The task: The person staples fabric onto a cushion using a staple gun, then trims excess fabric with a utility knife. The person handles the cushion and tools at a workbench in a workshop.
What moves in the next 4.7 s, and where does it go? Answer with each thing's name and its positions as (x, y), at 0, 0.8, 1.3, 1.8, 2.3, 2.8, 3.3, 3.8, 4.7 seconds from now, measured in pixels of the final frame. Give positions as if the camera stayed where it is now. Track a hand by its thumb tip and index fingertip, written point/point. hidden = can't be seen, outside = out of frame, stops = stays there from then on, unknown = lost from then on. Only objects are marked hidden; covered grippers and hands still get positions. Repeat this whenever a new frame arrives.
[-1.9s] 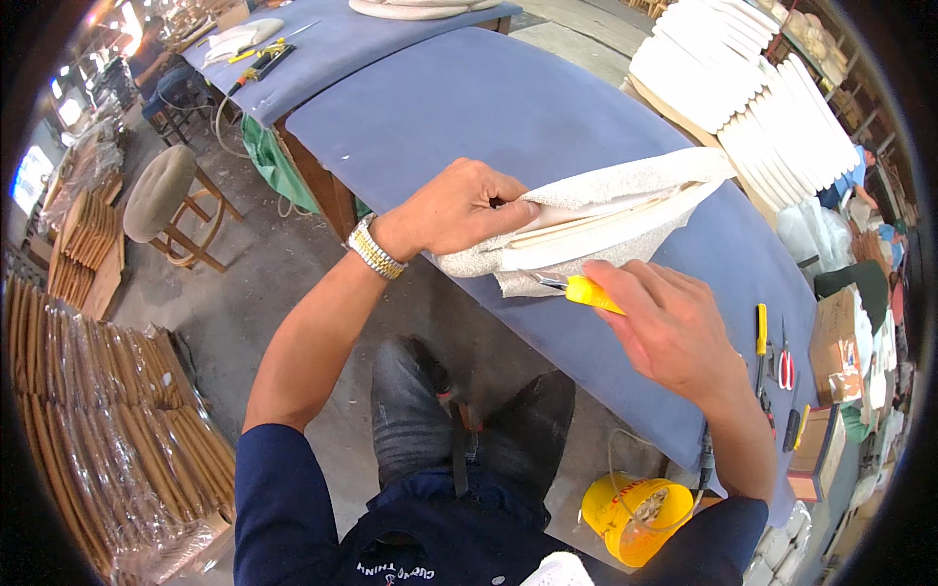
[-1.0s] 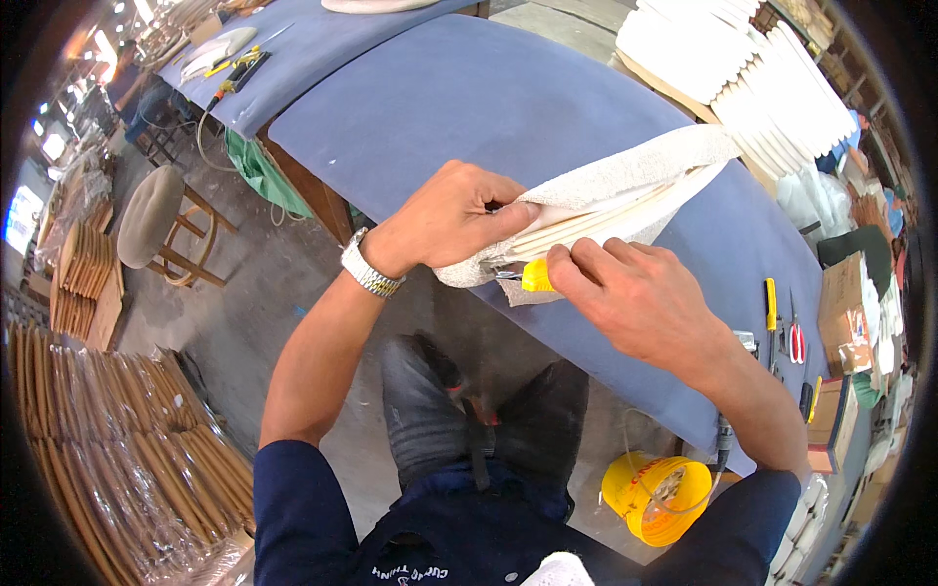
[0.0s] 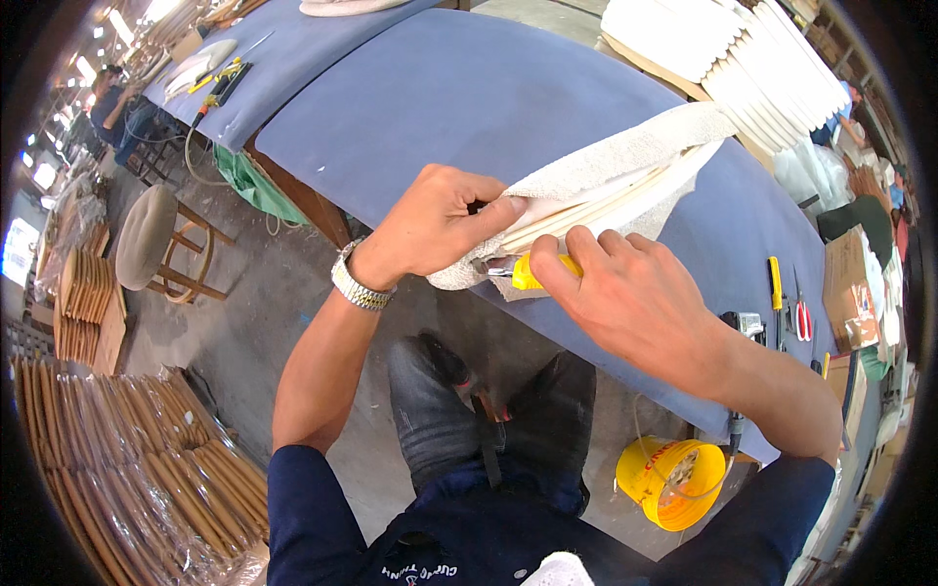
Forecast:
beige fabric-covered cushion: (586, 198) (594, 197) (600, 186) (577, 245) (583, 268) (612, 245) (578, 248) (558, 250) (577, 270)
short yellow-handled staple remover: (528, 271) (554, 256) (618, 216) (770, 321) (769, 357) stops
yellow and blue screwdriver: (777, 296) (777, 296) (777, 296) (777, 296) (777, 296) (777, 296) (780, 265) (617, 286) (364, 363)
left hand: (518, 208)/(509, 207) (520, 186)/(504, 212) (524, 242)/(494, 206) (453, 283)/(477, 256) (456, 251)/(449, 240) (428, 262)/(432, 215) (451, 270)/(459, 230) (456, 258)/(440, 233) (446, 273)/(430, 229)
right hand: (581, 282)/(564, 251) (594, 266)/(574, 239) (615, 241)/(613, 207) (773, 325)/(781, 306) (472, 267)/(473, 245) (504, 271)/(499, 228) (778, 264)/(783, 253) (668, 220)/(635, 235) (357, 200)/(378, 206)

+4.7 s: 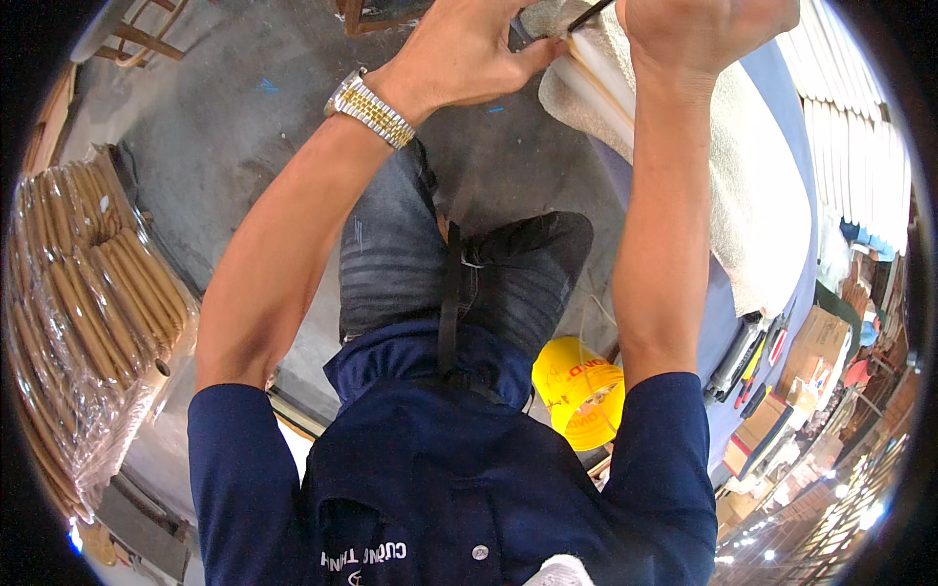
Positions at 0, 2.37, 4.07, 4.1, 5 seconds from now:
beige fabric-covered cushion: (730, 154) (712, 183) (834, 220) (831, 223) (763, 142)
yellow and blue screwdriver: (598, 10) hidden hidden hidden (838, 66)
left hand: (547, 43)/outside (536, 13)/outside unknown

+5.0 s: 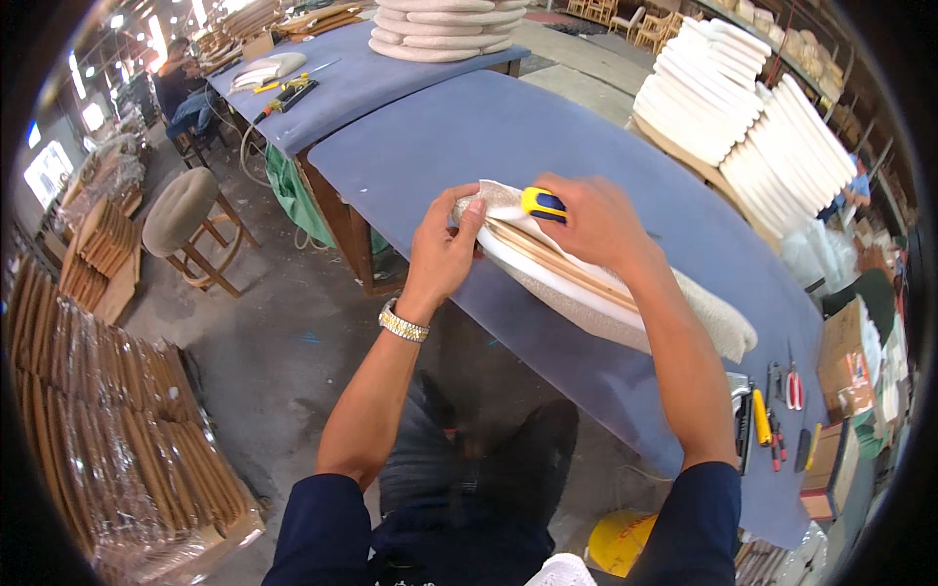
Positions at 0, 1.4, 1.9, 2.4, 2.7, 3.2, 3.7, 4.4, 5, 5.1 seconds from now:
beige fabric-covered cushion: (594, 278) (562, 343) (550, 317) (616, 211) (674, 186) (675, 262) (729, 265) (734, 251) stops
yellow and blue screwdriver: (548, 207) hidden (490, 251) (644, 183) (699, 152) (712, 238) (749, 246) (753, 252) (749, 246) (745, 242)
left hand: (486, 205)/(475, 196) (445, 265)/(434, 255) (434, 237)/(442, 218) (586, 153)/(564, 110) (645, 128)/(632, 120) (692, 197)/(685, 191) (733, 227)/(725, 217) (734, 225)/(726, 215) (726, 221)/(716, 210) (726, 220)/(716, 209)
right hand: (536, 221)/(539, 198) (468, 261)/(472, 252) (480, 261)/(481, 234) (613, 182)/(614, 167) (670, 151)/(677, 142) (701, 226)/(696, 221) (735, 228)/(746, 238) (738, 234)/(734, 243) (734, 225)/(735, 235) (733, 224)/(734, 233)

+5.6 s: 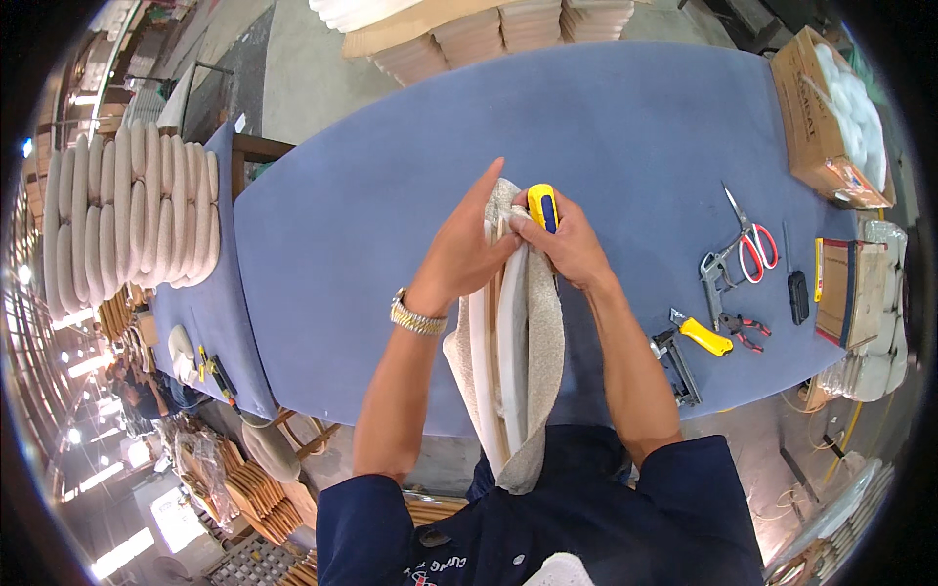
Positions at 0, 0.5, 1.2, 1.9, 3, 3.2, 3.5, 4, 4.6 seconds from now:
beige fabric-covered cushion: (509, 337) (516, 340) (506, 335) (503, 332) (490, 331) (490, 330) (492, 325) (506, 320) (503, 326)
yellow and blue screwdriver: (544, 211) (684, 201) (613, 170) (614, 184) (612, 188) (617, 186) (626, 188) (590, 289) (551, 319)
left hand: (509, 230)/(497, 162) (519, 228)/(511, 169) (511, 225)/(509, 167) (498, 224)/(497, 174) (482, 221)/(492, 170) (490, 218)/(496, 167) (490, 210)/(497, 160) (496, 209)/(511, 161) (508, 207)/(524, 168)
right hand: (512, 217)/(515, 208) (725, 155)/(702, 156) (604, 116)/(600, 137) (620, 128)/(615, 153) (636, 136)/(620, 157) (636, 131)/(618, 150) (624, 146)/(617, 159) (598, 321)/(605, 295) (546, 341)/(555, 285)

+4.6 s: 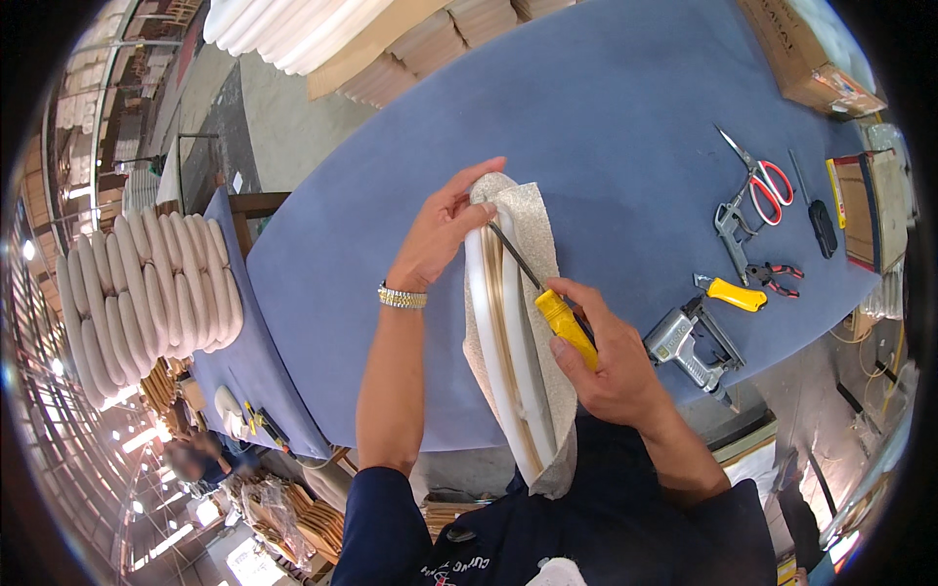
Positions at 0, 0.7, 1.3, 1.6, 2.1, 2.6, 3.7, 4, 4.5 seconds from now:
beige fabric-covered cushion: (517, 334) (521, 333) (524, 336) (520, 339) (526, 333) (524, 336) (498, 335) (490, 339) (474, 343)
yellow and blue screwdriver: (560, 319) (560, 294) (577, 262) (600, 279) (714, 205) (599, 157) (532, 138) (541, 147) (530, 164)
left hand: (494, 211)/(502, 166) (512, 179)/(515, 175) (500, 199)/(513, 169) (499, 206)/(503, 165) (505, 211)/(498, 154) (502, 218)/(490, 169) (463, 218)/(452, 175) (458, 220)/(445, 180) (445, 228)/(430, 188)
right hand: (559, 343)/(558, 282) (563, 317)/(556, 263) (580, 278)/(576, 240) (617, 315)/(602, 271) (733, 157)/(717, 130) (596, 99)/(605, 117) (491, 100)/(509, 120) (521, 98)/(530, 120) (511, 115)/(521, 138)

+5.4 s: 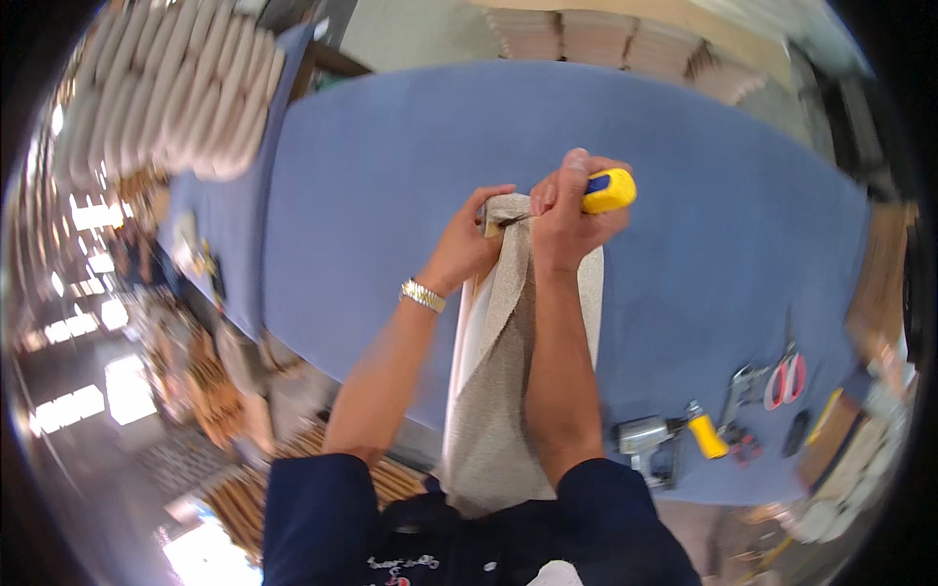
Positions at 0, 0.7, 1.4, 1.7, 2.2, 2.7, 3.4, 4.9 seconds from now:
beige fabric-covered cushion: (506, 349) (532, 364) (539, 356) (535, 357) (587, 380) (574, 486) (488, 578) (508, 565)
yellow and blue screwdriver: (586, 196) (535, 216) (573, 194) (577, 192) (771, 333) (692, 434) stops
left hand: (515, 234)/(510, 192) (532, 236)/(528, 199) (548, 234)/(542, 195) (545, 234)/(536, 192) (619, 264)/(596, 220) (580, 483)/(500, 446) outside/(501, 551) (280, 542)/(418, 479)
right hand: (571, 154)/(576, 170) (548, 157)/(559, 172) (583, 140)/(593, 159) (583, 141)/(591, 159) (760, 309)/(767, 314) (646, 466)/(672, 418) (492, 561)/(501, 567) (464, 557)/(449, 567)

